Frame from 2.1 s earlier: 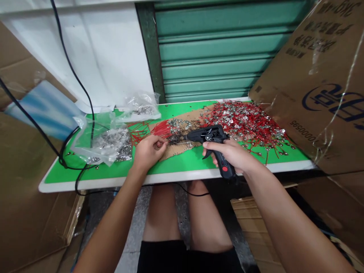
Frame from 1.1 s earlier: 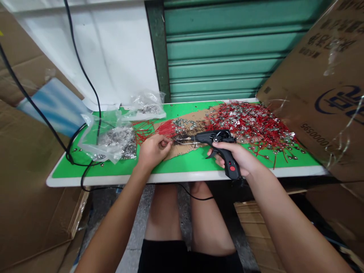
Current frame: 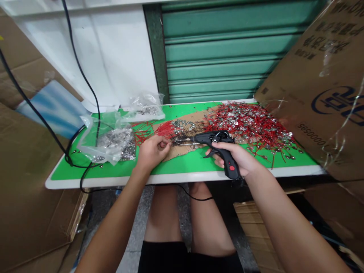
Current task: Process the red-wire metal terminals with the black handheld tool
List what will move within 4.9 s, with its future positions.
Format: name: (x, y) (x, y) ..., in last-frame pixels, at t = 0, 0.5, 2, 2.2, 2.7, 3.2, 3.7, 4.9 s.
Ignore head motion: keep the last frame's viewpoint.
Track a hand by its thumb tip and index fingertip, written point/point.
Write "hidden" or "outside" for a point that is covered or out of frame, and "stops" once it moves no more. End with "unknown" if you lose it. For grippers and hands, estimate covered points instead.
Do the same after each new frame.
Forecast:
black soldering gun: (220, 145) (221, 145) (225, 137) (228, 136) (228, 136) (232, 134) (237, 134) (237, 135)
red wire with metal terminal: (171, 143) (171, 142) (172, 142) (173, 143) (172, 141) (172, 141) (204, 126) hidden
left hand: (169, 144)/(167, 146) (169, 144)/(167, 145) (170, 144)/(168, 147) (171, 143)/(169, 146) (170, 144)/(169, 146) (170, 143)/(169, 145) (203, 127)/(201, 125) (188, 131)/(188, 130)
right hand: (211, 143)/(208, 153) (211, 144)/(210, 153) (223, 133)/(215, 133) (226, 132)/(217, 132) (224, 135)/(216, 135) (233, 134)/(222, 132) (238, 132)/(228, 130) (236, 133)/(226, 131)

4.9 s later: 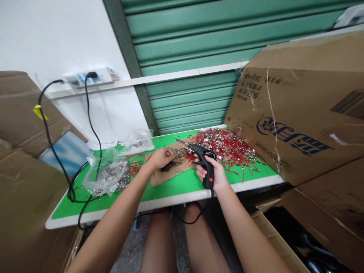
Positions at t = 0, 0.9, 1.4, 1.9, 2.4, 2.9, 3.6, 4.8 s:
black soldering gun: (204, 158) (203, 159) (202, 160) (199, 159) (196, 163) stops
red wire with metal terminal: hidden hidden (155, 157) (160, 167) stops
left hand: (172, 157)/(172, 157) (159, 161)/(157, 158) (154, 158)/(155, 158) (159, 169)/(160, 169) (158, 170)/(159, 169) (157, 172)/(157, 172) stops
right hand: (203, 156)/(197, 156) (202, 157)/(196, 155) (201, 157)/(194, 156) (198, 158)/(192, 156) (191, 162)/(188, 171) (189, 166)/(187, 175) (186, 167)/(187, 176) (189, 166)/(192, 174)

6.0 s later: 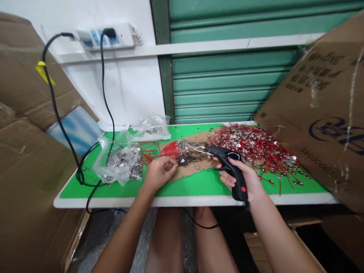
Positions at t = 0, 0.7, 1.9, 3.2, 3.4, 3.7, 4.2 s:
black soldering gun: (229, 162) (234, 161) (243, 159) stops
left hand: (176, 166)/(175, 166) (177, 164)/(175, 165) (196, 147)/(194, 148) (195, 148)/(193, 151) stops
right hand: (227, 159)/(217, 159) (233, 159)/(223, 158) (243, 158)/(233, 153) stops

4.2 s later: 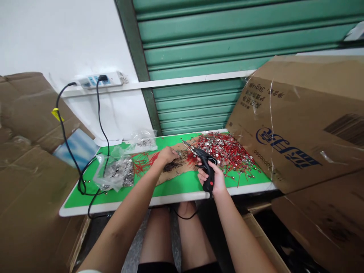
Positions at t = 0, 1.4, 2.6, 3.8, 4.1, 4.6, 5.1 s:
black soldering gun: (206, 162) (207, 161) (203, 160) (203, 162) (202, 162) (201, 162) (193, 168)
red wire with metal terminal: hidden hidden (157, 160) (159, 168) stops
right hand: (206, 162)/(201, 158) (207, 161)/(202, 157) (205, 162)/(199, 157) (203, 162)/(198, 159) (202, 162)/(197, 159) (202, 162)/(197, 159) (189, 167)/(186, 175)

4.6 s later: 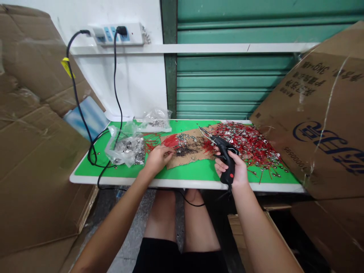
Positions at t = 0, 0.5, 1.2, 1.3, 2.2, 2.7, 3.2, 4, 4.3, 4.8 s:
black soldering gun: (225, 151) (214, 156) stops
left hand: (172, 154)/(174, 153) (169, 153)/(172, 152) (168, 155)/(172, 149) (168, 155)/(172, 149) (168, 156)/(172, 149) (171, 154)/(173, 145) stops
right hand: (226, 151)/(219, 147) (209, 154)/(204, 163) (207, 157)/(204, 166) stops

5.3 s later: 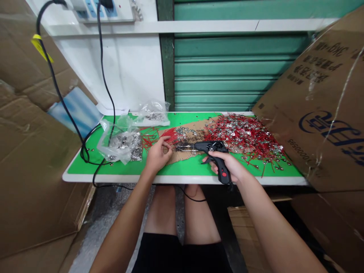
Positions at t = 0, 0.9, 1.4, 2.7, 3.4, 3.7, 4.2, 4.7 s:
black soldering gun: (216, 153) (222, 151) (226, 151) (235, 148) (235, 147) stops
red wire with metal terminal: (173, 148) (174, 146) (174, 146) (207, 137) hidden hidden hidden hidden
left hand: (171, 149)/(170, 138) (171, 150)/(170, 137) (171, 149)/(168, 133) (202, 136)/(198, 121) (187, 133)/(187, 130) (187, 133)/(187, 130) (186, 132)/(187, 130) (177, 141)/(177, 142)
right hand: (207, 151)/(204, 160) (218, 149)/(211, 155) (222, 148)/(214, 149) (237, 147)/(228, 143) stops

